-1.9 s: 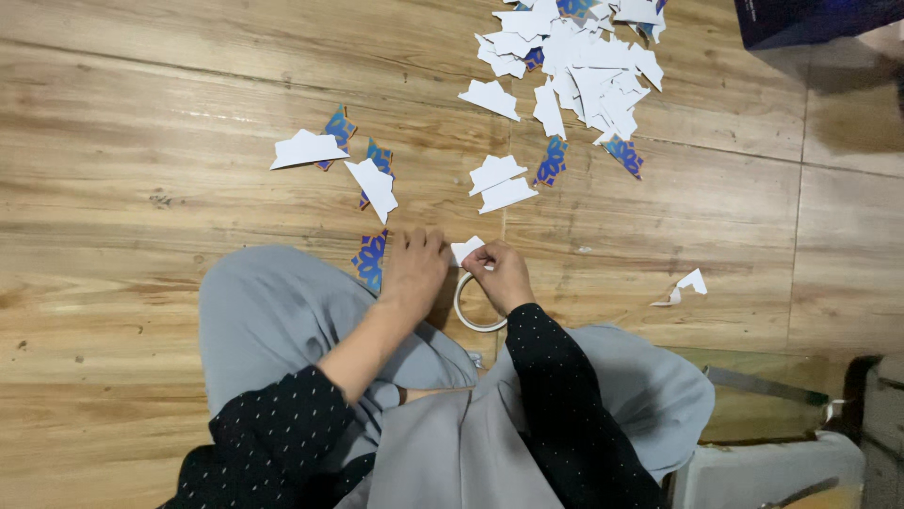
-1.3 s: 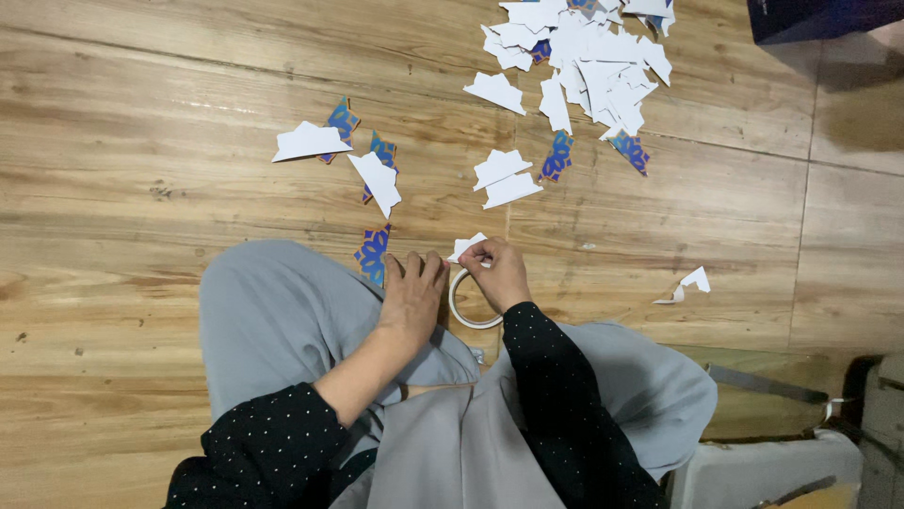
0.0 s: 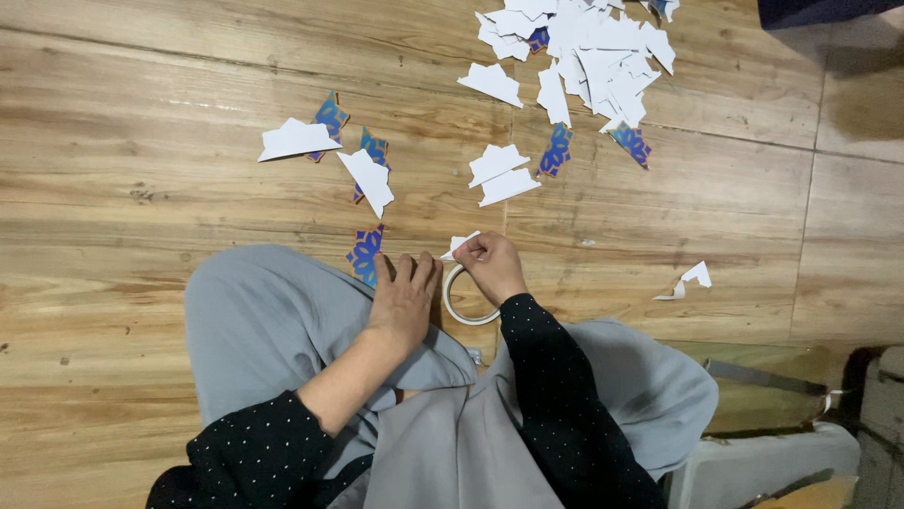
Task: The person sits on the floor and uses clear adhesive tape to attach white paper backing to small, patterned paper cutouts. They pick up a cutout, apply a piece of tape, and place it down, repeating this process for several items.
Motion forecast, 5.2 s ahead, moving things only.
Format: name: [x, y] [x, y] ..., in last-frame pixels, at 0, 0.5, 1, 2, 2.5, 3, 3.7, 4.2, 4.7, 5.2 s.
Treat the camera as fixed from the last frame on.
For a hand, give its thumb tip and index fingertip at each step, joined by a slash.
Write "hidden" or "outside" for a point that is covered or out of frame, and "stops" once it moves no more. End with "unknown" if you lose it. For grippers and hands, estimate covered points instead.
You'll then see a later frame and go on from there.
white tape roll: [470, 296] [468, 296] [468, 296] [530, 302] [526, 307] [525, 310] [532, 306] [533, 311] [535, 299] [593, 281]
white-backed half-star paper cutout: [460, 246] [460, 245] [461, 245] [477, 251] [476, 254] stops
left hand: [415, 300]/[435, 267] [418, 292]/[436, 262] [427, 284]/[437, 260] [427, 280]/[438, 259] [427, 280]/[436, 260] [427, 279]/[439, 260] [482, 299]/[491, 276] [482, 299]/[495, 273] stops
right hand: [459, 255]/[460, 253] [458, 254]/[459, 253] [456, 256]/[459, 253] [512, 268]/[517, 264] [510, 274]/[515, 271] [513, 272]/[516, 269] [513, 274]/[518, 274] [514, 271]/[539, 240] [511, 271]/[514, 269] [538, 254]/[540, 249]

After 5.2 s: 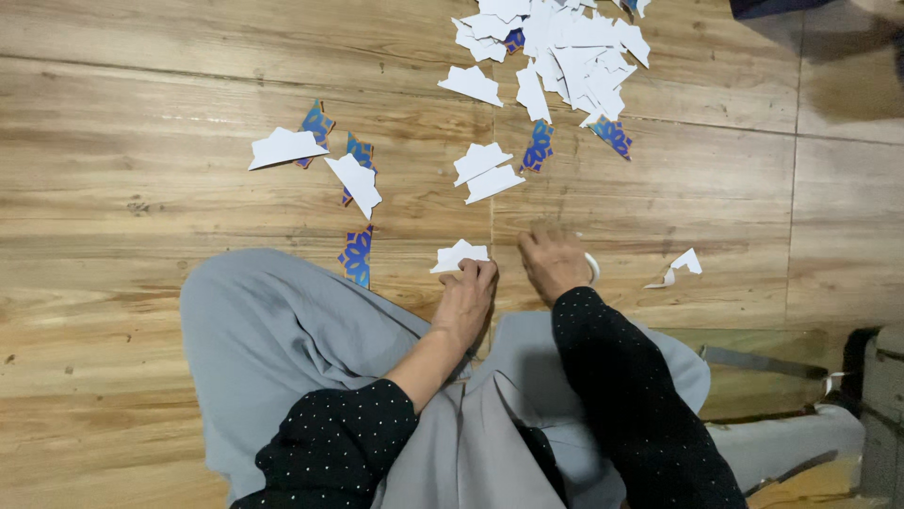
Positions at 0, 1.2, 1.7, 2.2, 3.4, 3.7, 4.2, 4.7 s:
white tape roll: [579, 270] [510, 302] [523, 305] [569, 267] [473, 320] stops
white-backed half-star paper cutout: [460, 256] [493, 225] [516, 236] [542, 184] stops
blue patterned paper cutout with white back: [356, 257] [381, 250] [459, 250] [456, 249] [455, 276] stops
left hand: [474, 291]/[483, 263] [378, 258]/[376, 232] [441, 253]/[444, 250] [414, 287]/[435, 265] [438, 281]/[450, 262] stops
right hand: [525, 247]/[526, 242] [483, 282]/[485, 268] [503, 277]/[497, 260] [536, 246]/[544, 192] [454, 292]/[455, 289] stops

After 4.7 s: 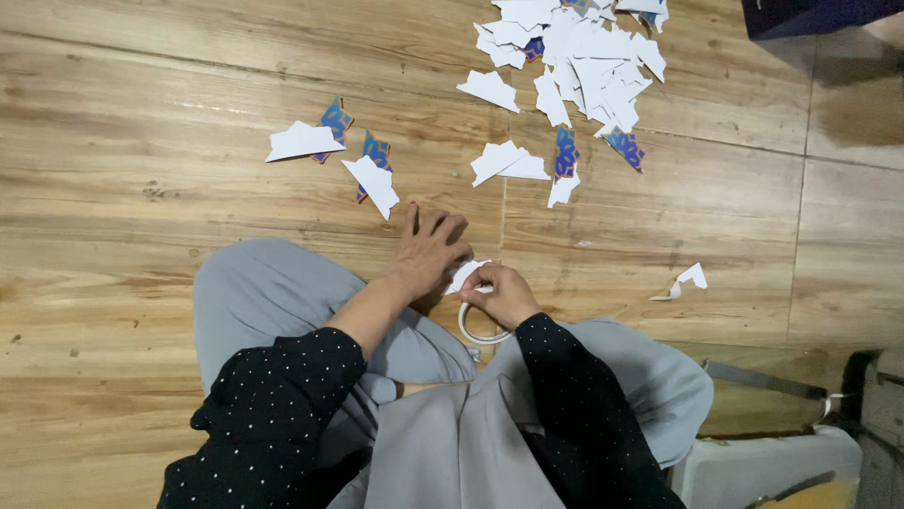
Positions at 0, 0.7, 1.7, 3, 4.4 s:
white tape roll: [484, 318] [483, 320] [479, 321] [535, 298] [516, 315]
left hand: [449, 281]/[463, 255] [452, 282]/[467, 258] [452, 283]/[466, 257] [449, 291]/[468, 256] [472, 306]/[484, 281]
right hand: [462, 298]/[464, 291] [458, 293]/[460, 291] [460, 292]/[462, 293] [508, 277]/[511, 270] [492, 284]/[496, 280]

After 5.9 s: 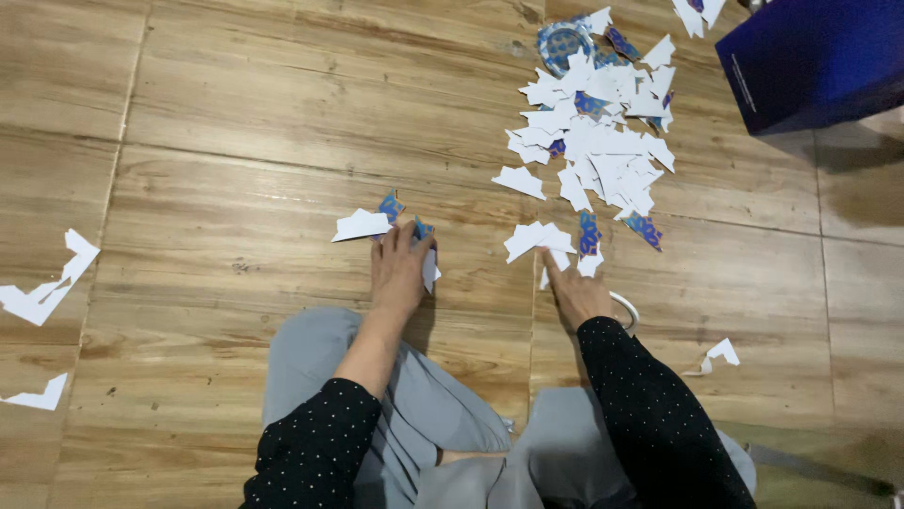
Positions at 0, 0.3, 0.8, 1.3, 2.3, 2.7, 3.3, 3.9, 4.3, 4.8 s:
white tape roll: [616, 312] [579, 337] [565, 359] [556, 390] [529, 364] [532, 383] [521, 383] stops
blue patterned paper cutout with white back: [551, 269] [568, 255] stops
white-backed half-star paper cutout: [429, 269] [434, 271] [442, 275] [518, 347] [515, 332] stops
left hand: [416, 277]/[428, 240] [416, 275]/[424, 234] [422, 280]/[419, 276] [502, 351]/[504, 337] [510, 358]/[509, 353] [487, 341]/[484, 338] [489, 344]/[501, 331] [487, 345]/[504, 333] [488, 342]/[504, 333] [490, 350]/[504, 333]
right hand: [560, 285]/[546, 253] [520, 324]/[512, 302] [542, 325]/[552, 321] [534, 353]/[540, 350] [520, 350]/[520, 343] [513, 355]/[515, 350] [499, 352]/[501, 347] stops

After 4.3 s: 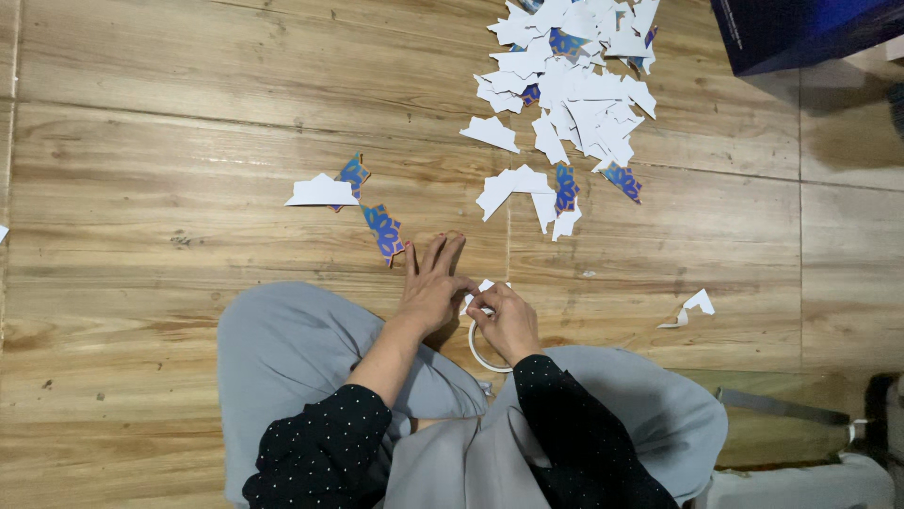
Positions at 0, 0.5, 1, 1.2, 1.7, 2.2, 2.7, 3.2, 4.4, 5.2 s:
white tape roll: [494, 345] [495, 346] [506, 339] [534, 325] [549, 322] [545, 326] [545, 328] [551, 329] [566, 338] [514, 340]
white-backed half-star paper cutout: [482, 293] [485, 293] [496, 291] [493, 293] [494, 294] [492, 293] [492, 294] [490, 294] [480, 282] [541, 184]
blue patterned paper cutout with white back: [383, 232] [383, 232] [383, 232] [383, 232] [383, 232] [383, 232] [383, 232] [383, 232] [383, 226] [441, 250]
left hand: [460, 304]/[476, 294] [462, 312]/[476, 293] [471, 298]/[478, 283] [472, 291]/[479, 287] [470, 290]/[478, 291] [466, 293]/[478, 293] [467, 294]/[479, 292] [507, 321]/[514, 302] [381, 254]/[405, 224] [446, 258]/[418, 233]
right hand: [471, 311]/[472, 310] [470, 312]/[472, 312] [479, 318]/[480, 307] [501, 307]/[510, 302] [523, 298]/[527, 292] [523, 297]/[527, 291] [524, 297]/[527, 294] [527, 298]/[531, 300] [493, 334]/[474, 301] [495, 313]/[500, 294]

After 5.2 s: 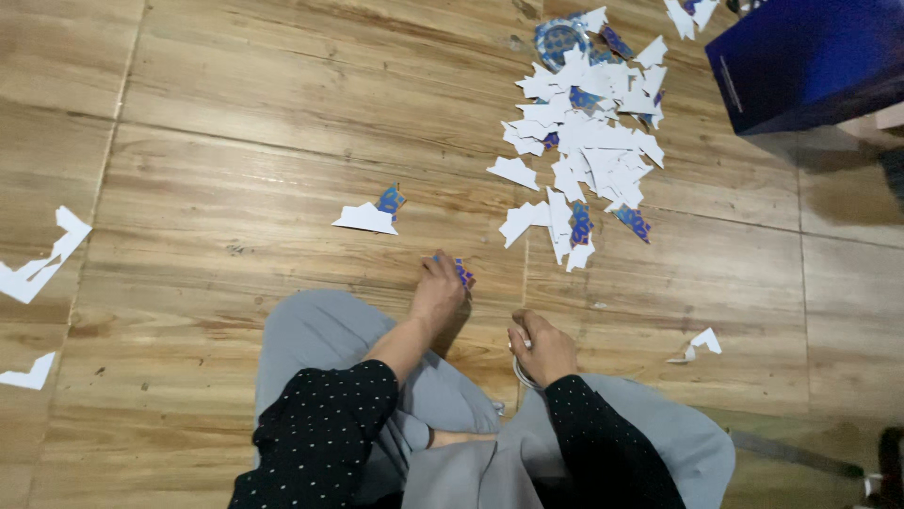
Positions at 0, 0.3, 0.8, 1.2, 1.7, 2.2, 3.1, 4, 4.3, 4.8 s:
white tape roll: [528, 362] [518, 365] [544, 348] [535, 350] [497, 351] [505, 347] stops
blue patterned paper cutout with white back: [462, 274] [500, 293] [502, 310] [501, 308] [490, 309] [483, 312] [483, 311] [486, 308] stops
left hand: [468, 281]/[444, 257] [503, 296]/[496, 296] [469, 328]/[483, 323] [464, 325]/[481, 317] [475, 330]/[470, 326] [467, 305]/[476, 305] [466, 321]/[478, 308] [462, 323]/[477, 306] [465, 327]/[478, 304] [475, 312]/[483, 300]
right hand: [512, 335]/[516, 318] [511, 313]/[512, 301] [515, 321]/[527, 324] [533, 314]/[530, 317] [481, 329]/[484, 322] [484, 324]/[485, 319] [476, 329]/[479, 325] stops

